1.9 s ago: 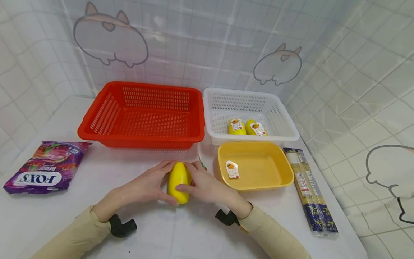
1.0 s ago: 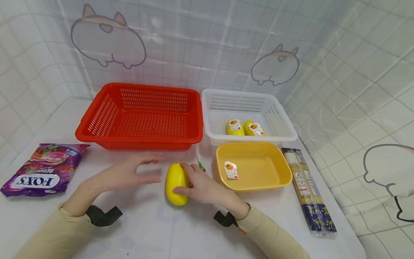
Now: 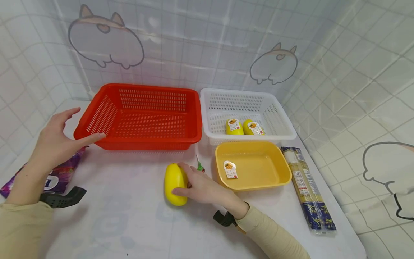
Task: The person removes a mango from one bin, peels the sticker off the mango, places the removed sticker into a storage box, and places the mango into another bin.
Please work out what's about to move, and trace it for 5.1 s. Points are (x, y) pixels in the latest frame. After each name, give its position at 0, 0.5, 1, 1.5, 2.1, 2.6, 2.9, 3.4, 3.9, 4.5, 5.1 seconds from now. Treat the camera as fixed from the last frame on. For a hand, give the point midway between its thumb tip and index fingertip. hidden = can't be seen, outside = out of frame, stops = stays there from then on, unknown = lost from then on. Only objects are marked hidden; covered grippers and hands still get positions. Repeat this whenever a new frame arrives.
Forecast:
plain yellow mango: (176, 184) (175, 184) (174, 185) (174, 185) (177, 180) (179, 174) (177, 174) (170, 173) (161, 171) (152, 159) (144, 142)
right hand: (168, 177) (167, 178) (166, 179) (164, 180) (167, 175) (170, 170) (169, 169) (162, 167) (153, 165) (144, 152) (135, 135)

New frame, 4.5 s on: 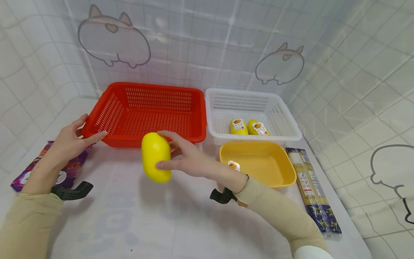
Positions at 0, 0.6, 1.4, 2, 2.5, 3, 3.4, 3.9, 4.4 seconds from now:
plain yellow mango: (157, 157) (150, 140) (146, 125) (146, 118) (144, 115) (140, 110) (139, 102) (151, 107) (156, 121)
right hand: (149, 150) (141, 132) (136, 117) (135, 109) (132, 106) (127, 103) (131, 95) (142, 100) (146, 114)

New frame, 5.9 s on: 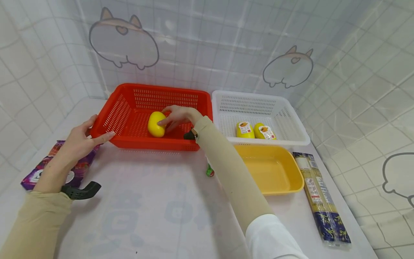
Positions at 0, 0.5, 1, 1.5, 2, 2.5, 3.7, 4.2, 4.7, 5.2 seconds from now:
right hand: (152, 119) (153, 119) (153, 118) (155, 114) (159, 112) (163, 112) (182, 111) (198, 115) (210, 114) (219, 115)

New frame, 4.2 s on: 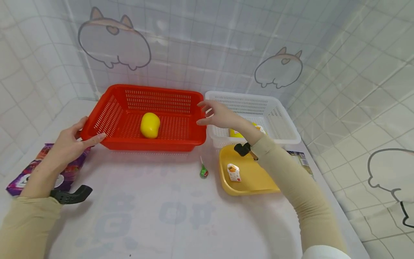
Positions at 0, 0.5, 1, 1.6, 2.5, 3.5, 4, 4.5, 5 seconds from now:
right hand: (192, 115) (204, 114) (212, 115) (218, 115) (224, 119) (232, 129) (227, 129) stops

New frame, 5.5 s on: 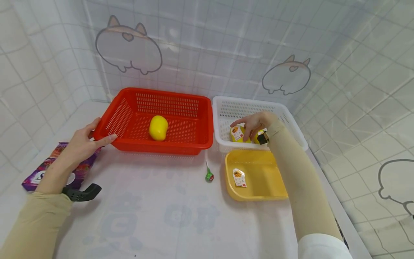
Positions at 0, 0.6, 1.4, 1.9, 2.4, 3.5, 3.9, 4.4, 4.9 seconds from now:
yellow mango with sticker: (239, 134) (240, 130) (242, 126) (242, 124) (240, 124) (235, 135) (231, 140) (223, 149) (216, 158)
right hand: (232, 134) (231, 128) (236, 122) (236, 120) (236, 120) (231, 131) (228, 136) (220, 146) (213, 156)

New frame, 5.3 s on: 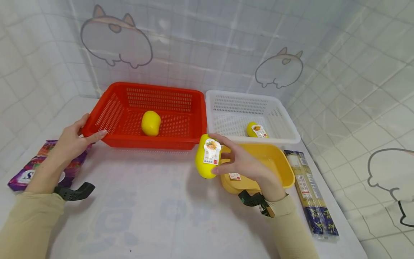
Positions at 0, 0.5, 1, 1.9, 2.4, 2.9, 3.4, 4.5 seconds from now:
yellow mango with sticker: (208, 156) (204, 159) (194, 167) (188, 174) (187, 174) (185, 176) (184, 179) (185, 185)
left hand: (87, 121) (87, 121) (87, 121) (97, 113) (159, 160) (173, 174) (177, 178) (179, 186)
right hand: (204, 154) (200, 157) (190, 165) (183, 171) (182, 172) (181, 172) (181, 175) (184, 171)

